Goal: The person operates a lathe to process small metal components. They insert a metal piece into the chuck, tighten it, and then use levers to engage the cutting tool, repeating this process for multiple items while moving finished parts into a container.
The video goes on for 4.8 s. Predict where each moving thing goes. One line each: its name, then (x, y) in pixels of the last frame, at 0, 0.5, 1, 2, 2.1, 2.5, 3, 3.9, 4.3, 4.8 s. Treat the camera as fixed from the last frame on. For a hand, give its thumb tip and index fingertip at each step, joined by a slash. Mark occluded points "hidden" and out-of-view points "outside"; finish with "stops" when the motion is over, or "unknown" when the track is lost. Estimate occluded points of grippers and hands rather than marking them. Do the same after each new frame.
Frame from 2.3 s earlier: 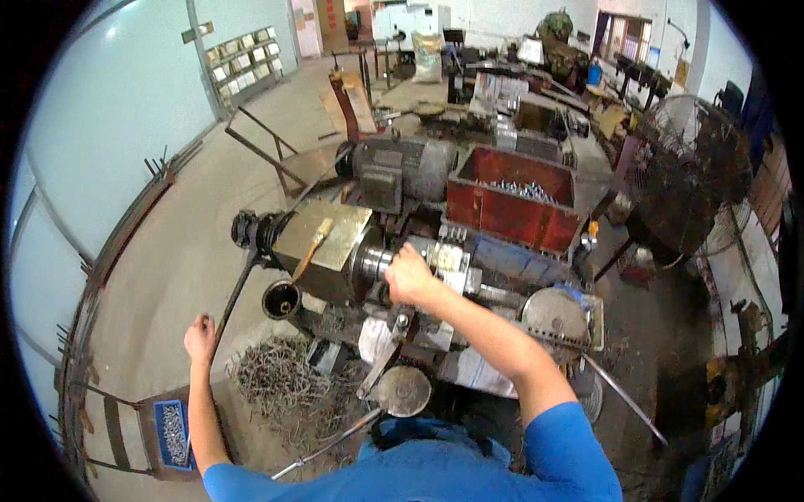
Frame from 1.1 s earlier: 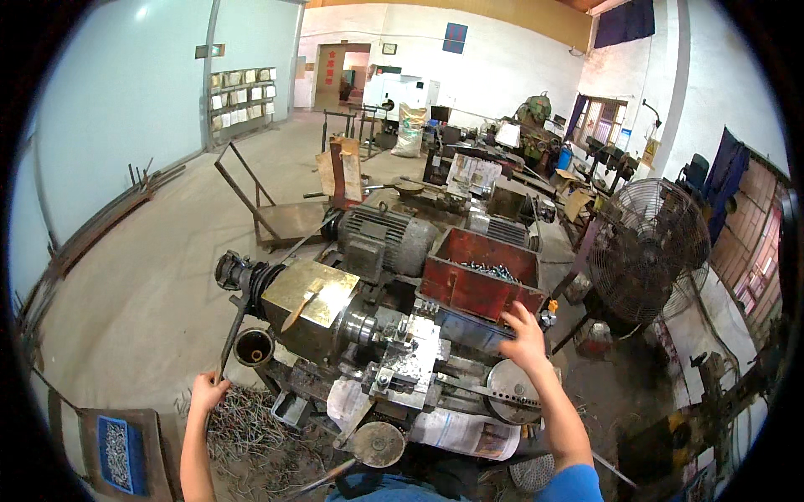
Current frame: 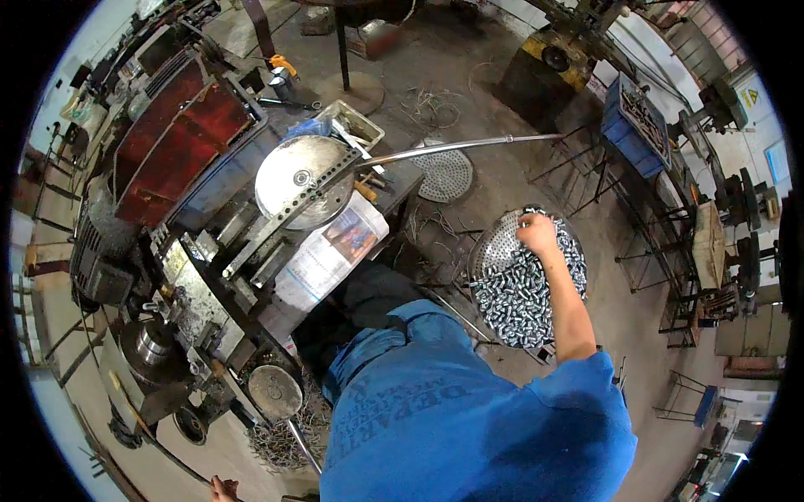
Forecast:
long dark chuck lever: (182, 467) (182, 468) outside outside outside (230, 497) outside (207, 496) stops
silver feed lever: (462, 143) (462, 143) (462, 143) (462, 143) (462, 143) hidden hidden (470, 147) (433, 229) (435, 215)
lathe carriage with tool post: (201, 305) (201, 305) (201, 305) (201, 305) (201, 305) (201, 305) (201, 305) (243, 272) (220, 294) (216, 300)
small black switch handle: hidden hidden hidden hidden hidden hidden hidden (246, 417) (273, 438) (248, 417)
small metal workpiece: hidden (491, 274) (367, 261) (200, 331) (173, 306) (175, 296) (175, 296) (177, 311) stops
left hand: (209, 474)/(214, 476) (209, 477)/(213, 479) (188, 445)/(184, 434) (180, 416)/(199, 413) (178, 448)/(188, 446) (255, 494)/outside outside (254, 424)/(245, 424) (281, 448)/(279, 447) (253, 424)/(243, 424)
right hand: (519, 229)/(520, 224) (493, 277)/(498, 270) (399, 273)/(375, 263) (212, 354)/(195, 353) (190, 329)/(180, 326) (187, 323)/(178, 316) (183, 324)/(177, 316) (487, 161)/(483, 141) (471, 270)/(477, 254) (475, 244)/(483, 233)

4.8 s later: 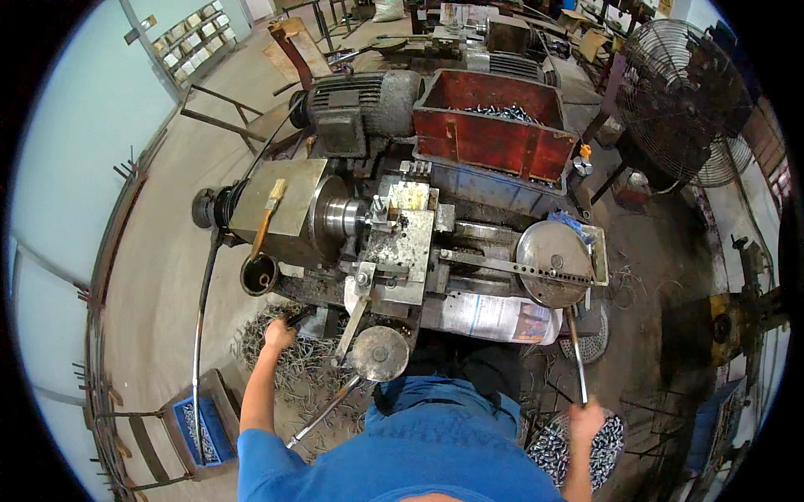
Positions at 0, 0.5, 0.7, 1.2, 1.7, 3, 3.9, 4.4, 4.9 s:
long dark chuck lever: (199, 324) (199, 324) (199, 324) (200, 332) (200, 323) (213, 315) (218, 316) (212, 359) (212, 359)
silver feed lever: (579, 364) (637, 338) stops
lathe carriage with tool post: (402, 245) (419, 246) stops
small metal workpiece: hidden hidden hidden hidden hidden hidden (583, 428) (431, 299) (406, 301)
left hand: (294, 327)/(286, 317) (316, 323)/(303, 324) (312, 326)/(301, 324) (199, 327)/(195, 322) (196, 329)/(202, 343) (222, 327)/(223, 329) (224, 327)/(213, 312) (427, 315)/(415, 308) (399, 314)/(393, 317)
right hand: (577, 406)/(587, 404) (629, 326)/(636, 308) (590, 282)/(595, 257) (375, 236)/(375, 225) (375, 238)/(375, 231) (620, 286)/(625, 260) (577, 431)/(585, 423) (449, 357)/(427, 321) (422, 345)/(397, 322)

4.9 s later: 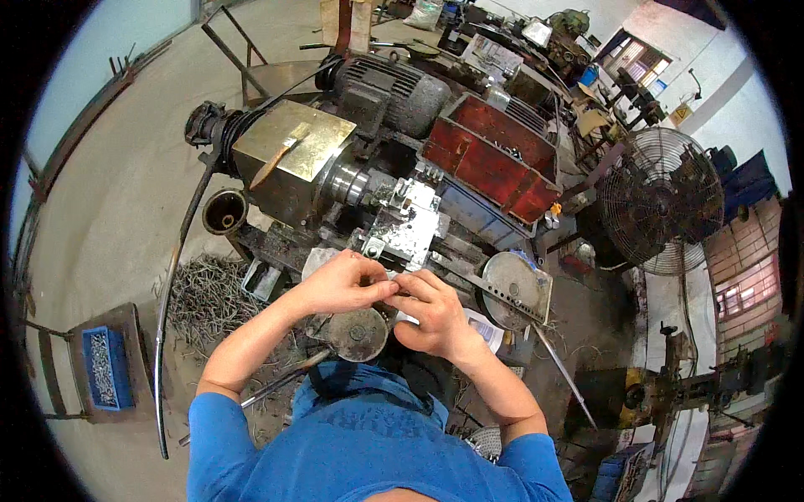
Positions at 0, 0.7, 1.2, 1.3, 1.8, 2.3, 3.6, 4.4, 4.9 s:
long dark chuck lever: (168, 286) (170, 267) (138, 247) (141, 241) (147, 246) (147, 246) (147, 246) (147, 246) (177, 251)
lathe carriage with tool post: (404, 228) (404, 228) (404, 228) (404, 228) (404, 228) (384, 237) (381, 240) (405, 233) (405, 233)
small black switch handle: hidden hidden hidden hidden (253, 274) (234, 271) (255, 273) hidden hidden
small metal workpiece: (391, 281) (372, 189) (378, 193) (378, 193) (365, 196) (365, 196) (365, 196) (355, 191) (360, 192)
left hand: (394, 289)/(380, 292) (172, 292)/(161, 283) (133, 264)/(131, 262) (129, 257)/(127, 254) (253, 292)/(243, 281) (235, 281)/(229, 273) (261, 278)/(247, 282) (148, 240)/(142, 239) (186, 273)/(176, 274)
right hand: (404, 324)/(389, 296) (374, 216)/(374, 208) (375, 218)/(379, 209) (374, 218)/(379, 210) (493, 297)/(494, 274) (548, 388)/(558, 378) (554, 367)/(566, 355) (363, 219)/(364, 212) (375, 210)/(381, 202)

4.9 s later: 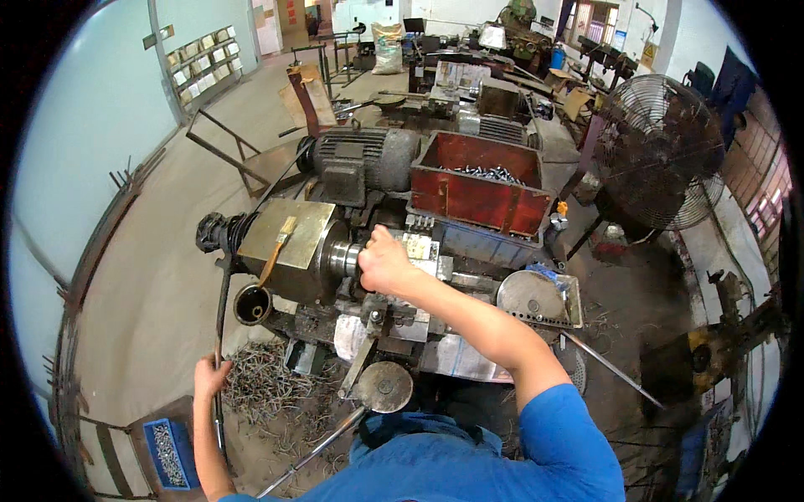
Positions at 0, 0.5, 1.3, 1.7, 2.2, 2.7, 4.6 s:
long dark chuck lever: (219, 345) (212, 344) (196, 340) (215, 367) (215, 367) (215, 367) (179, 336)
small metal workpiece: hidden hidden (550, 469) (562, 394) (420, 340) (405, 329) (368, 262)
left hand: (230, 362)/(222, 365) (220, 355)/(219, 356) (204, 362)/(203, 347) (338, 347)/(336, 327) (416, 351)/(405, 353) (392, 340)/(387, 348) (178, 340)/(178, 341)
right hand: (376, 274)/(379, 266) (542, 266)/(542, 235) (548, 474)/(555, 472) (553, 416)/(557, 397) (430, 379)/(415, 353) (415, 361)/(392, 343) (560, 320)/(560, 303)

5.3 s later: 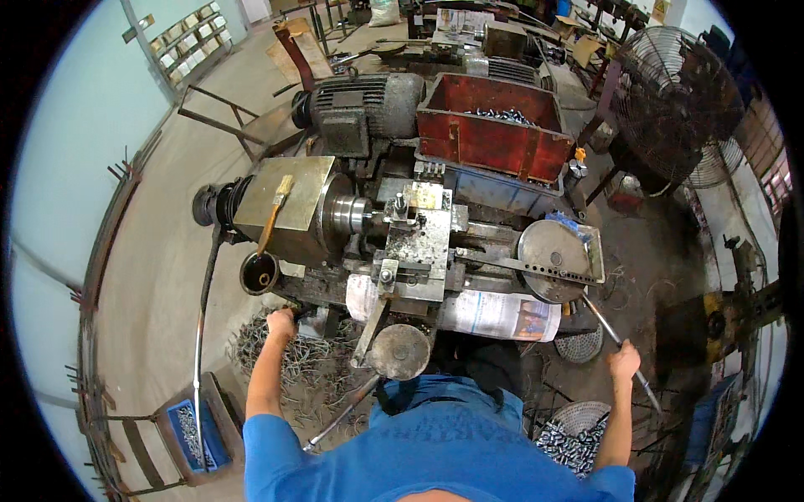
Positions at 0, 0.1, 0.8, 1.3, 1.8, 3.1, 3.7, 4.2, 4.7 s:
long dark chuck lever: (200, 324) (200, 324) (200, 324) (200, 324) (200, 324) (228, 329) (226, 309) (211, 285) (213, 299)
silver feed lever: (623, 350) (615, 359) (565, 363) (631, 340) (636, 350) stops
lathe carriage with tool post: (418, 245) (417, 243) (403, 241) (413, 245) (420, 243) stops
small black switch handle: (294, 311) (294, 313) (283, 335) (308, 317) (292, 319) hidden hidden hidden hidden
small metal workpiece: (377, 217) (377, 217) (377, 217) (377, 217) (377, 217) (378, 216) (490, 99) hidden hidden
left hand: (291, 324)/(290, 316) (292, 324)/(290, 314) (284, 345)/(281, 342) (314, 317)/(303, 325) (302, 325)/(292, 318) (241, 352)/(226, 352) (239, 323)/(235, 327) (218, 314)/(218, 318) (221, 316)/(218, 320)
right hand: (616, 354)/(622, 349) (609, 365)/(616, 360) (558, 397)/(569, 391) (621, 334)/(633, 314) (480, 256)/(475, 229) (380, 236)/(386, 225) (510, 158)/(499, 117) (610, 392)/(616, 380) (576, 433)/(581, 432)

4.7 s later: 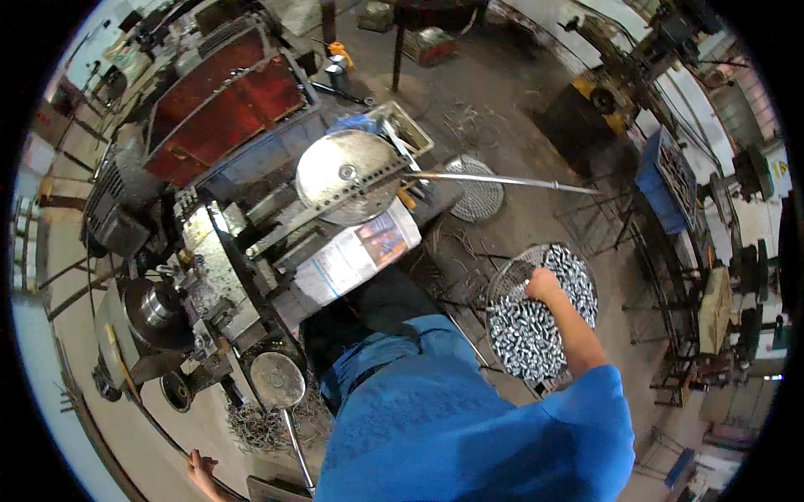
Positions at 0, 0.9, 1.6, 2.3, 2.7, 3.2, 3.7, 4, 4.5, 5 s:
long dark chuck lever: (173, 446) (195, 485) (195, 485) (204, 462) (199, 466) (191, 461) stops
silver feed lever: (505, 179) (505, 179) (505, 179) (505, 179) (505, 179) (505, 179) (497, 182) (506, 210) (445, 260) (505, 178)
lathe carriage with tool post: (216, 276) (216, 276) (216, 276) (216, 276) (216, 276) (216, 276) (216, 276) (223, 272) (216, 279) (238, 260)
small black switch handle: hidden hidden hidden hidden hidden hidden (233, 393) (247, 418) (244, 415) (234, 387)
small metal workpiece: (528, 280) (235, 341) (201, 377) (173, 286) stops
left hand: (192, 450)/(195, 452) (233, 339)/(261, 341) (207, 371)/(222, 372) (219, 476)/(214, 477) (214, 490)/(211, 491) (205, 436)/(201, 437) (241, 403)/(234, 398) (255, 429)/(250, 426) (250, 424)/(246, 421) (241, 387)/(237, 396)
right hand: (530, 288)/(535, 282) (294, 348)/(250, 341) (244, 374)/(217, 379) (193, 294)/(188, 285) (192, 294)/(190, 281) (220, 281)/(199, 273) (480, 177)/(472, 151) (516, 223)/(521, 213) (475, 307)/(478, 290) (518, 185)/(518, 170)

